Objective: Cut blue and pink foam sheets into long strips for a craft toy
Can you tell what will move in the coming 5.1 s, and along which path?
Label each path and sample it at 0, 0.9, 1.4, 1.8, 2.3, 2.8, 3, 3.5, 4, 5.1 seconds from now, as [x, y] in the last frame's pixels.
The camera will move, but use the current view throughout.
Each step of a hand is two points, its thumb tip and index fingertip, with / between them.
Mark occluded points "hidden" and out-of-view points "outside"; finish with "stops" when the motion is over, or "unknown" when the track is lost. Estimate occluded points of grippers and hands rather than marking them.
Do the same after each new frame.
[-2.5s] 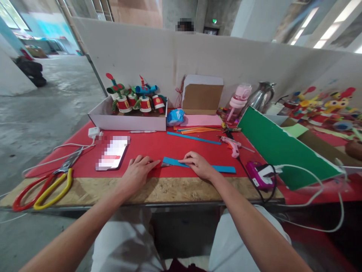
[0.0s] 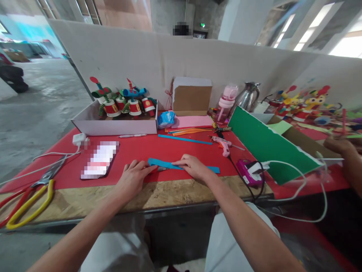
red utility knife: [158, 169] [162, 169] [167, 169] [171, 169] [173, 171] [169, 164] [171, 164] [173, 166] [175, 156] [174, 164]
blue foam strip: [182, 166] [182, 167] [182, 167] [182, 168] [182, 167] [183, 163] [182, 164] [182, 163] [185, 156] [184, 162]
left hand: [142, 174]/[157, 167] [147, 174]/[162, 166] [150, 173]/[165, 167] [155, 175]/[169, 167] [159, 176]/[173, 168] [157, 167]/[169, 161] [158, 168]/[171, 163] [162, 167]/[173, 165] [162, 158]/[173, 154] [163, 164]/[174, 162]
right hand: [179, 164]/[170, 165] [191, 169]/[182, 167] [190, 168]/[181, 166] [190, 166]/[181, 165] [189, 166]/[181, 165] [196, 163]/[189, 159] [196, 168]/[187, 165] [196, 169]/[186, 165] [196, 162]/[189, 157] [196, 166]/[189, 162]

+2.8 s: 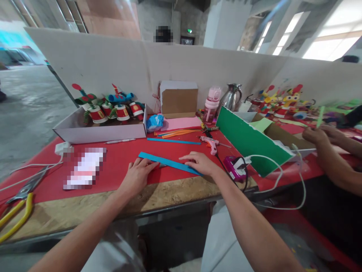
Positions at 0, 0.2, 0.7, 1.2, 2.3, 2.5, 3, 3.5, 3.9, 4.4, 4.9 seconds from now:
red utility knife: [158, 165] [160, 166] [162, 167] [164, 158] [163, 165] [164, 165] [166, 166] [164, 165] [164, 166] [169, 167] [172, 167]
blue foam strip: [171, 164] [171, 164] [171, 164] [174, 156] [173, 163] [173, 163] [171, 162] stops
left hand: [145, 170]/[158, 163] [147, 170]/[160, 165] [150, 169]/[163, 166] [150, 160]/[162, 156] [152, 167]/[163, 164] [152, 166]/[164, 164] [152, 168]/[164, 165] [151, 169]/[164, 164] [151, 168]/[164, 164] [156, 170]/[168, 166] [162, 171]/[173, 166]

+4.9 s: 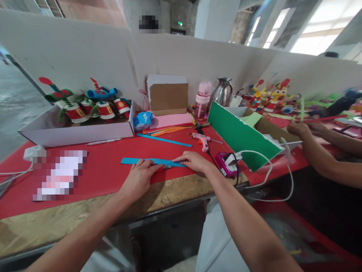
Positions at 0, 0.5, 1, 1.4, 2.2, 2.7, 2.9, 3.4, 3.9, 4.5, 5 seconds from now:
red utility knife: [163, 167] [165, 168] [166, 169] [170, 169] [176, 169] [158, 163] [137, 143] stops
blue foam strip: [159, 162] [160, 162] [160, 162] [161, 164] [159, 165] [160, 166] [158, 165] [157, 164] [157, 163] [150, 174] [155, 164]
blue foam strip: hidden hidden hidden hidden hidden hidden hidden hidden hidden [156, 159] [161, 146]
left hand: [151, 171]/[163, 166] [152, 173]/[164, 166] [154, 173]/[166, 166] [158, 174]/[170, 167] [165, 174]/[176, 168] [143, 168]/[156, 160] [132, 147]/[140, 143] [141, 163]/[146, 161] [140, 165]/[145, 163] [136, 171]/[143, 173] [132, 165]/[135, 170]
right hand: [179, 163]/[172, 161] [182, 162]/[175, 161] [185, 163]/[177, 162] [185, 163]/[177, 163] [184, 161]/[177, 163] [184, 162]/[177, 162] [175, 161]/[171, 157] [168, 168]/[165, 161] [167, 165]/[165, 161] [158, 174]/[160, 170] [167, 161]/[164, 153]

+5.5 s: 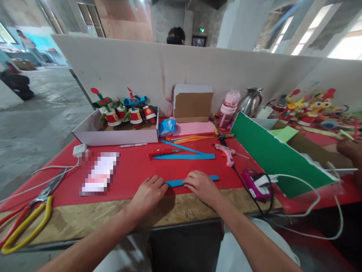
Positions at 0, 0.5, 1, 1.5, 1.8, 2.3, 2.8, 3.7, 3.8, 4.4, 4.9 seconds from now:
left hand: [162, 191]/[164, 191] [164, 179]/[164, 184] [164, 180]/[163, 184] [166, 179]/[165, 183] [165, 179]/[166, 182] [165, 179]/[165, 183] [165, 179]/[165, 183] [166, 181]/[181, 179] [166, 182]/[180, 179] [170, 188]/[178, 180] [168, 188]/[179, 181]
right hand: [184, 185]/[182, 185] [183, 179]/[185, 182] [182, 180]/[186, 181] [183, 179]/[186, 181] [182, 179]/[186, 180] [182, 179]/[186, 180] [184, 179]/[188, 180] [184, 179]/[189, 180] [188, 178]/[193, 180] [205, 175]/[210, 179] [208, 175]/[209, 178]

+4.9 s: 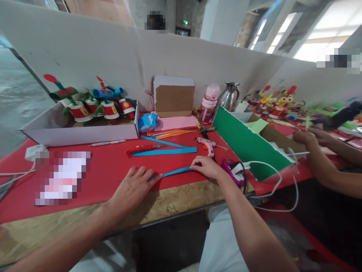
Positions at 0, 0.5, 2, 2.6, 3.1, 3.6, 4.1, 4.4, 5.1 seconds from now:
blue foam strip: [166, 175] [166, 175] [163, 176] [163, 177] [164, 175] [156, 176] [154, 175] [155, 175] [158, 174]
left hand: [149, 184]/[160, 176] [156, 185]/[158, 186] [159, 184]/[164, 181] [158, 184]/[165, 181] [158, 185]/[163, 180] [122, 174]/[131, 167] [123, 182]/[127, 187] [123, 184]/[127, 187] [125, 176]/[126, 181]
right hand: [190, 167]/[191, 170] [191, 169]/[193, 172] [166, 209]/[168, 180] [173, 197]/[176, 173] [163, 201]/[169, 174] [157, 201]/[161, 177] [140, 208]/[145, 179] [136, 210]/[143, 179] [138, 205]/[146, 177]

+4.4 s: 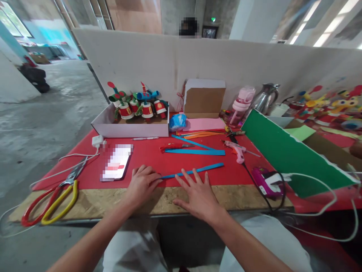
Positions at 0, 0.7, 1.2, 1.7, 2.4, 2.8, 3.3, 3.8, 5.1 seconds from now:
blue foam strip: [186, 173] [189, 173] [200, 167] [200, 172] [202, 171] [202, 170] [202, 170] [201, 170] [192, 171]
left hand: [159, 177]/[161, 180] [161, 169]/[160, 174] [174, 169]/[175, 173] [172, 171]/[171, 175] [172, 170]/[169, 173] [171, 169]/[170, 171] [173, 172]/[188, 172] [160, 177]/[174, 173] [177, 184]/[176, 174]
right hand: [170, 201]/[174, 175] [172, 197]/[177, 174] [188, 183]/[186, 169] [191, 177]/[192, 174] [191, 171]/[194, 172] [191, 170]/[193, 169] [201, 163]/[199, 164] [186, 193]/[186, 172] [214, 171]/[212, 166]

